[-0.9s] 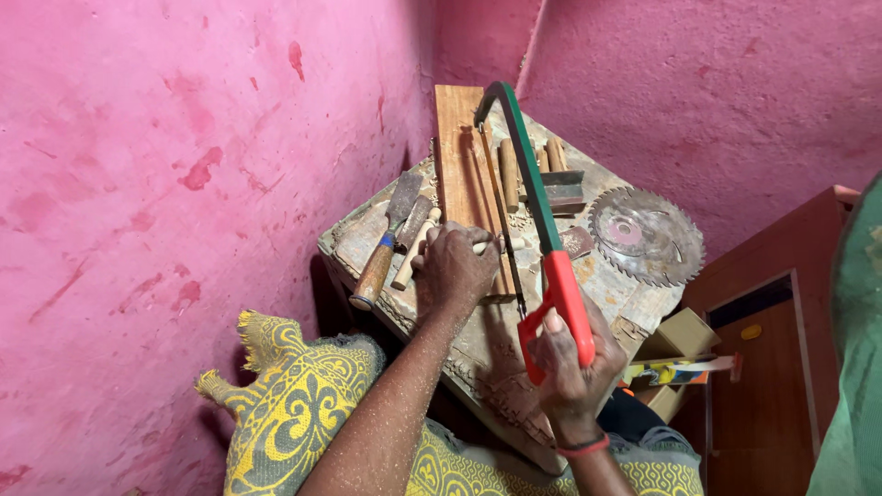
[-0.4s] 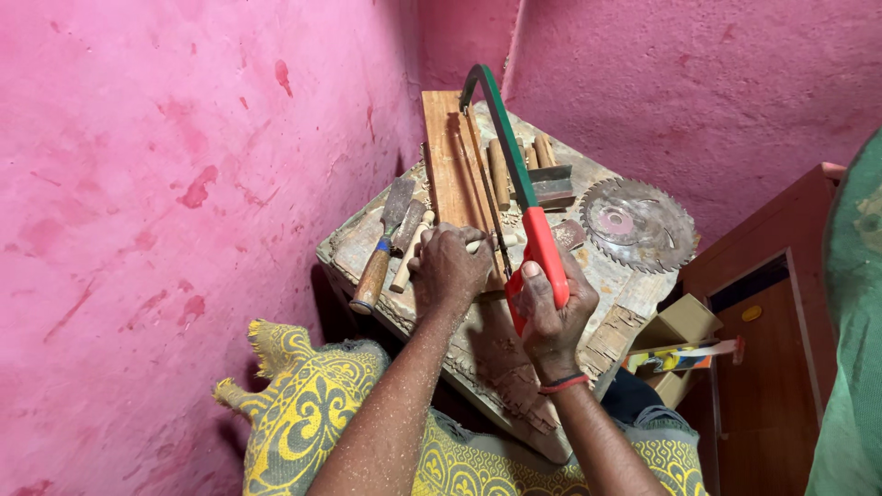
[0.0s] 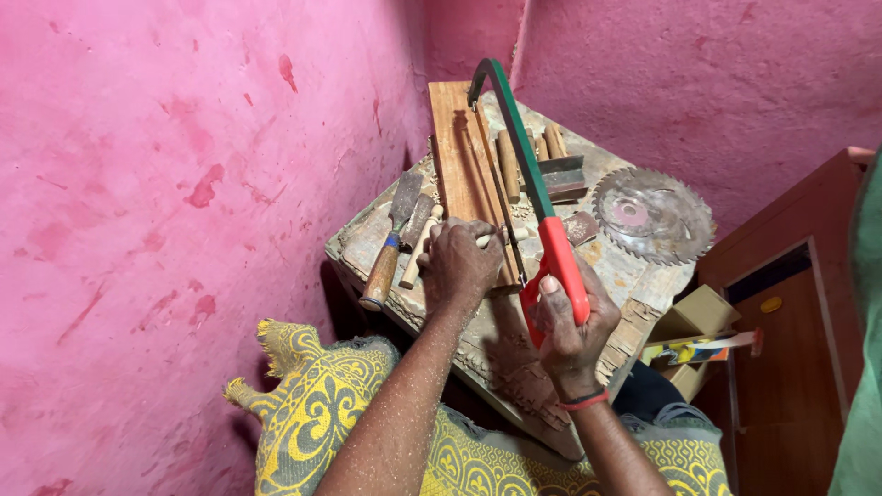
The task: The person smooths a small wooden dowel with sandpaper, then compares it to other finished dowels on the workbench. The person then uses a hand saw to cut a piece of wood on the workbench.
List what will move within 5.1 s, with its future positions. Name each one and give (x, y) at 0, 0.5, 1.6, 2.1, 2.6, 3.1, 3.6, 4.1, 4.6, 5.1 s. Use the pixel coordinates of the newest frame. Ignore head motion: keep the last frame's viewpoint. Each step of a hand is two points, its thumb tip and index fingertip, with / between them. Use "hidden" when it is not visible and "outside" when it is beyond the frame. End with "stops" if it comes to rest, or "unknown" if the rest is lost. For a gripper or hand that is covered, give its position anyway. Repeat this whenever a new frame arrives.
green hacksaw with red handle: (539, 197) (536, 182) (540, 186) (538, 186) (535, 174) (534, 173) (535, 183) (525, 171) (528, 173) (529, 182)
right hand: (553, 282)/(560, 250) (555, 270)/(564, 238) (564, 276)/(562, 247) (557, 268)/(561, 236) (551, 260)/(558, 230) stops

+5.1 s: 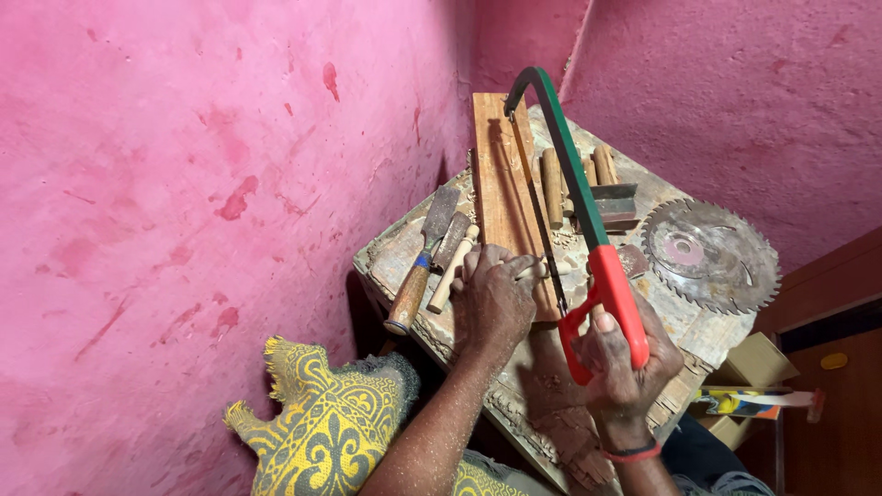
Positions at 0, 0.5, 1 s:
green hacksaw with red handle: (590, 220) (627, 209) (624, 223)
right hand: (606, 313)/(609, 276) (647, 319)/(652, 277) (643, 333)/(649, 288)

